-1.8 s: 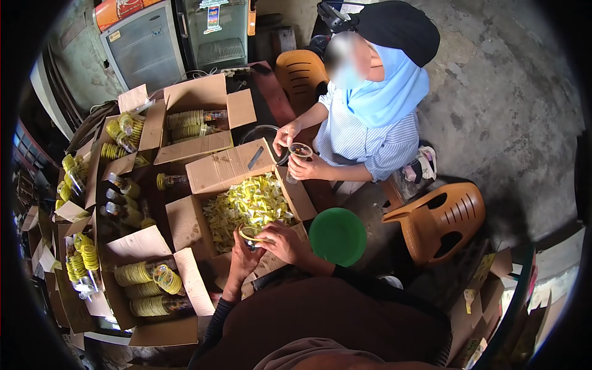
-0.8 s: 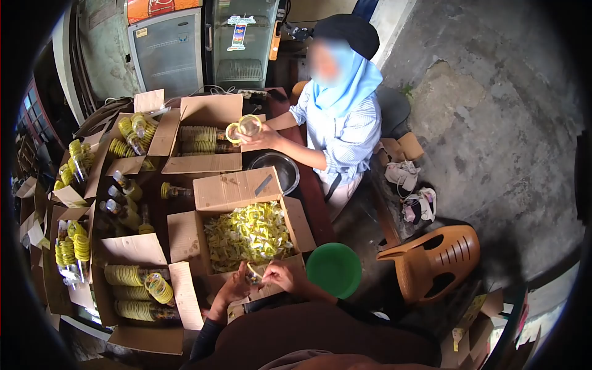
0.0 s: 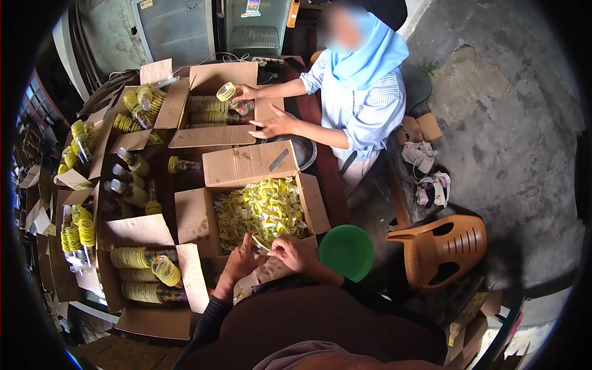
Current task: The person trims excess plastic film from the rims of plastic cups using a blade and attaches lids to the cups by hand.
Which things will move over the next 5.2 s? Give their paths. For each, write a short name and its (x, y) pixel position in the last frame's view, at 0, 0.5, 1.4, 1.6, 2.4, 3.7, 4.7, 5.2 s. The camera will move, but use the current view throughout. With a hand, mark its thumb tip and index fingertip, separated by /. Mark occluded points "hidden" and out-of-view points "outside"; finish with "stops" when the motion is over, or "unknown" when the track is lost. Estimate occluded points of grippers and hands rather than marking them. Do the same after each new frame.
clear plastic cup with yellow rim: (260, 245) (245, 244) (267, 258) (285, 269) (288, 277) (326, 325) (319, 337) (323, 334)
left hand: (268, 258)/(252, 233) (250, 247)/(228, 228) (269, 275)/(265, 246) (278, 287)/(283, 256) (285, 272)/(287, 262) (326, 339)/(314, 319) (329, 344)/(319, 326) (333, 344)/(325, 321)
right hand: (269, 254)/(276, 249) (257, 263)/(263, 258) (314, 249)/(314, 243) (294, 257)/(292, 249) (305, 274)/(304, 273) (337, 330)/(333, 329) (334, 328)/(336, 324) (340, 328)/(341, 324)

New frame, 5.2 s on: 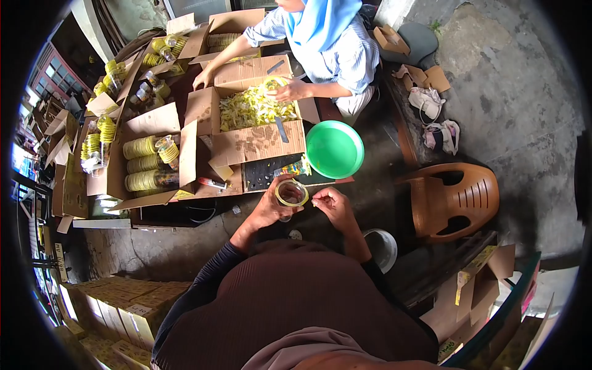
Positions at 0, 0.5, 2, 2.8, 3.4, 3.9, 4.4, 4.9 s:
clear plastic cup with yellow rim: (290, 194) (275, 195) (274, 187) (360, 193) (183, 137) (128, 121) (153, 132) hidden
left hand: (301, 211)/(294, 177) (289, 208)/(278, 171) (281, 196)/(276, 172) (245, 163)/(245, 144) (201, 154)/(198, 124) (156, 131)/(146, 114) (173, 140)/(166, 128) (197, 98)/(195, 86)
right hand: (315, 201)/(315, 197) (328, 201)/(330, 186) (296, 189)/(295, 178) (359, 187)/(360, 188) (210, 169)/(217, 141) (202, 164)/(198, 142) (218, 165)/(218, 150) (228, 161)/(229, 149)

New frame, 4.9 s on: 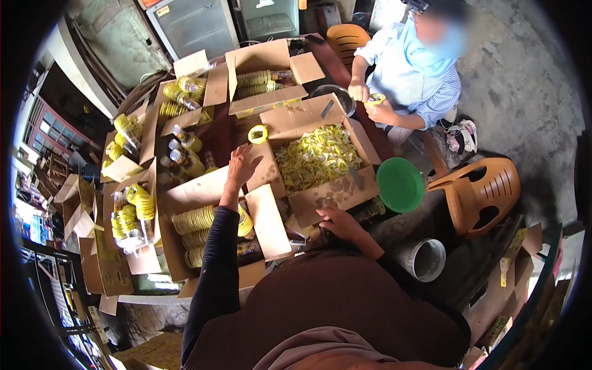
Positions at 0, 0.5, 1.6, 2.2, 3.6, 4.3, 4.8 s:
clear plastic cup with ragged yellow film rim: (258, 134) (258, 134) (253, 130) (250, 135) (371, 194) (360, 198) (372, 193)
left hand: (260, 158)/(251, 144) (264, 141)/(254, 129) (260, 131)/(247, 117) (258, 136)/(239, 125) (377, 202)/(371, 175) (367, 207)/(355, 192) (375, 208)/(371, 180)
right hand: (323, 225)/(319, 211) (369, 229)/(370, 217) (377, 216)/(377, 205) (386, 210)/(386, 200) (369, 187)/(376, 180) (363, 190)/(365, 185) (371, 182)/(373, 183)

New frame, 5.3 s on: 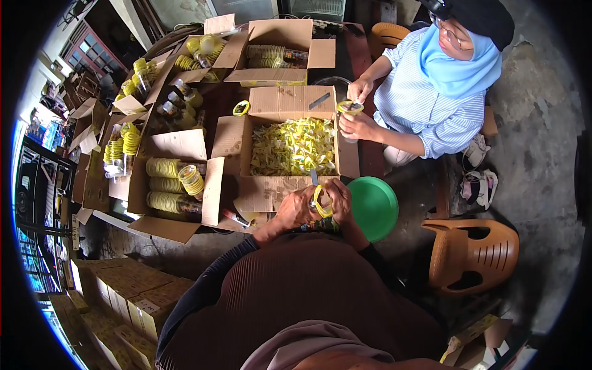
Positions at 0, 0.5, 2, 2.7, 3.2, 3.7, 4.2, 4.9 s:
clear plastic cup with ragged yellow film rim: (320, 201) (288, 197) (272, 195) (277, 178) (280, 175) (280, 176) (278, 184) (279, 176)
flat metal blade: (314, 179) (315, 183) hidden (306, 173) (297, 177) (295, 183) (293, 186) (296, 176)
left hand: (319, 213)/(315, 189) (295, 212)/(291, 182) (283, 205)/(270, 183) (287, 191)/(271, 165) (281, 187)/(271, 160) (283, 189)/(272, 158) (285, 199)/(272, 165) (284, 186)/(283, 172)
right hand: (326, 182)/(328, 193) (320, 178)/(324, 181) (324, 181)/(325, 178) (316, 175)/(315, 172) (308, 187)/(303, 180) (307, 191)/(303, 185) (307, 192)/(302, 186) (301, 181)/(301, 177)

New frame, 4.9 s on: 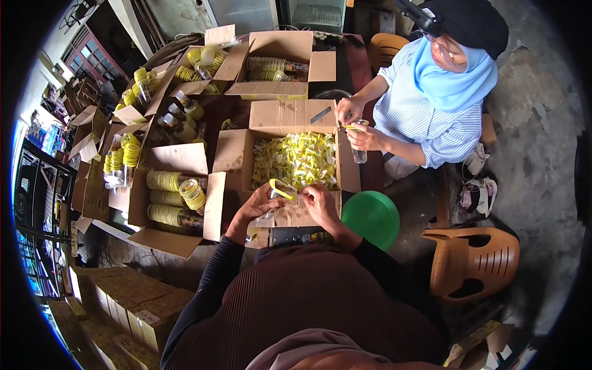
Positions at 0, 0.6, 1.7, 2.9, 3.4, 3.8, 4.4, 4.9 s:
flat metal blade: (298, 192) (311, 188) (299, 198) (296, 192) stops
left hand: (286, 202)/(285, 188) (283, 197)/(271, 175) (286, 205)/(270, 176) (278, 204)/(282, 188) (290, 207)/(277, 183) (283, 210)/(283, 189) (282, 203)/(279, 186) (280, 200)/(277, 182)
right hand: (303, 197)/(303, 193) (318, 195)/(317, 189) (313, 205)/(307, 199) (301, 197)/(302, 191) (308, 202)/(303, 197) (309, 203)/(303, 196) (304, 200)/(300, 195) (306, 197)/(300, 192)

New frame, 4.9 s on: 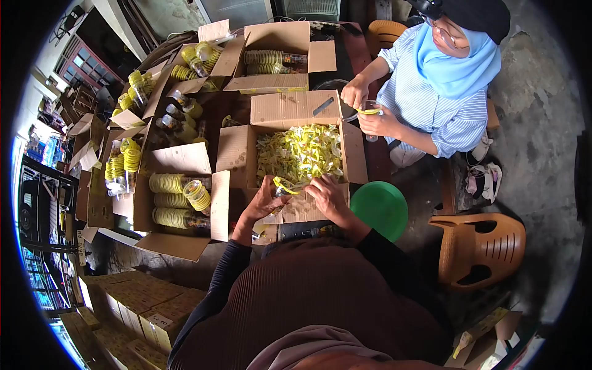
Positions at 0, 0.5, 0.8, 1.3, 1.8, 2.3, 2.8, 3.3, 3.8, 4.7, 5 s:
clear plastic cup with ragged yellow film rim: (284, 189) (292, 186) (282, 182) (289, 186) stops
flat metal blade: (300, 187) (311, 186) (319, 176) (312, 184) (308, 188) (316, 184) (314, 191) (311, 192) (306, 187) stops
left hand: (287, 197)/(283, 178) (288, 196)/(292, 180) (283, 189)/(283, 176) (296, 201)/(281, 175) (294, 201)/(284, 174) (297, 200)/(297, 189) (295, 202)/(289, 186) (299, 204)/(298, 188) (286, 196)/(295, 187) (294, 199)/(295, 185) (294, 197)/(290, 182)
right hand: (314, 192)/(307, 187) (315, 186)/(311, 181) (328, 182)/(325, 178) (325, 185)/(321, 181) (320, 194)/(315, 190) (327, 189)/(323, 185) (329, 195)/(323, 190) (324, 198)/(319, 194) (319, 193)/(314, 189) (317, 187)/(316, 183) (319, 194)/(315, 190)

